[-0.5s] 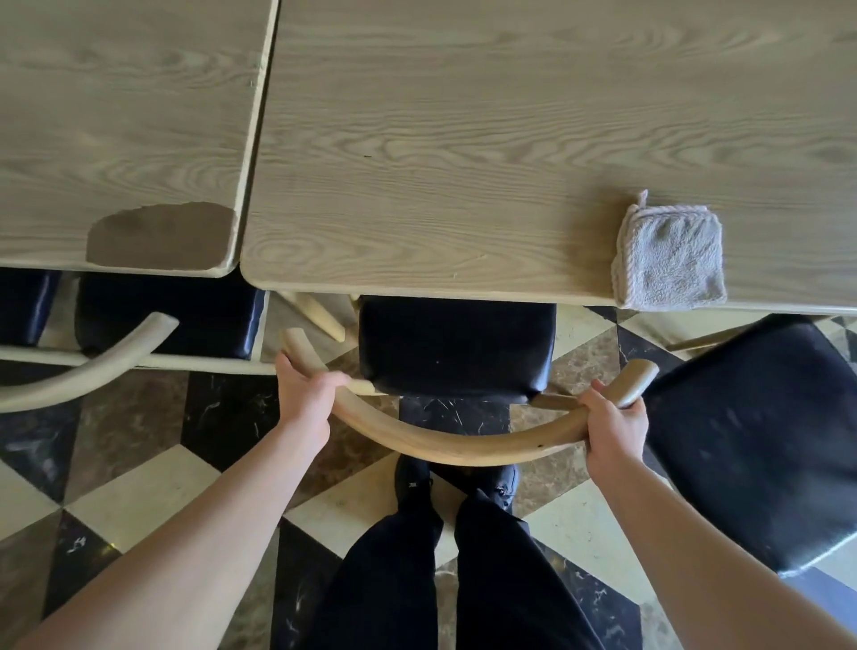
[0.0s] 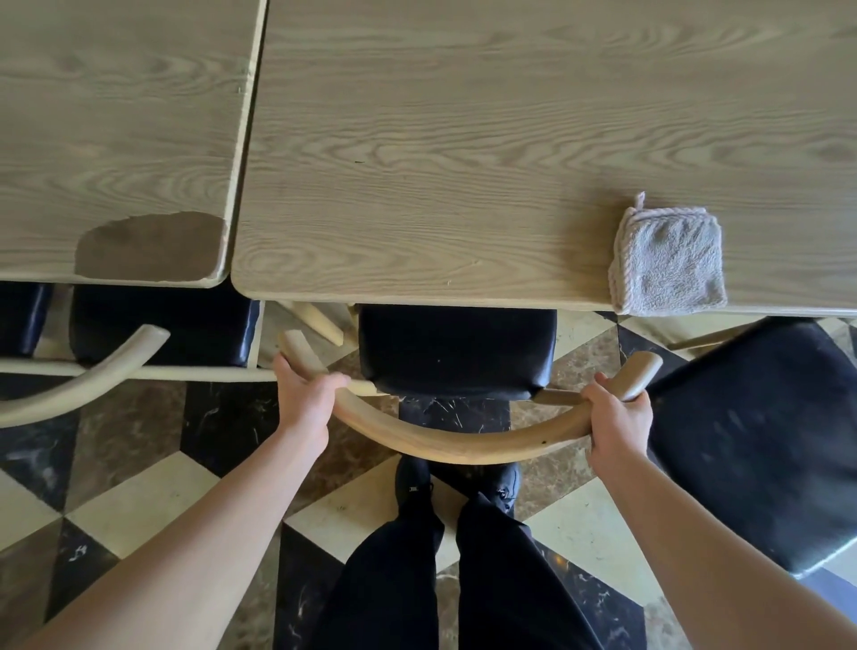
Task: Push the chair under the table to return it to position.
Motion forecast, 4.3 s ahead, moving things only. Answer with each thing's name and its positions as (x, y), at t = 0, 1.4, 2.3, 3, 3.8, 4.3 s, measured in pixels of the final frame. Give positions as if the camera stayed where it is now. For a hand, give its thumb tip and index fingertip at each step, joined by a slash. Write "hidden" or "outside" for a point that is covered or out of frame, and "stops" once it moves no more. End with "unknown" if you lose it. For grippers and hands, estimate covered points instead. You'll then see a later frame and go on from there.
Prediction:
wooden chair with black seat: (457, 362) (483, 350) stops
left hand: (349, 375)/(291, 349) (762, 581)/(671, 502) outside outside outside outside
right hand: (585, 391)/(604, 378) outside outside outside outside outside

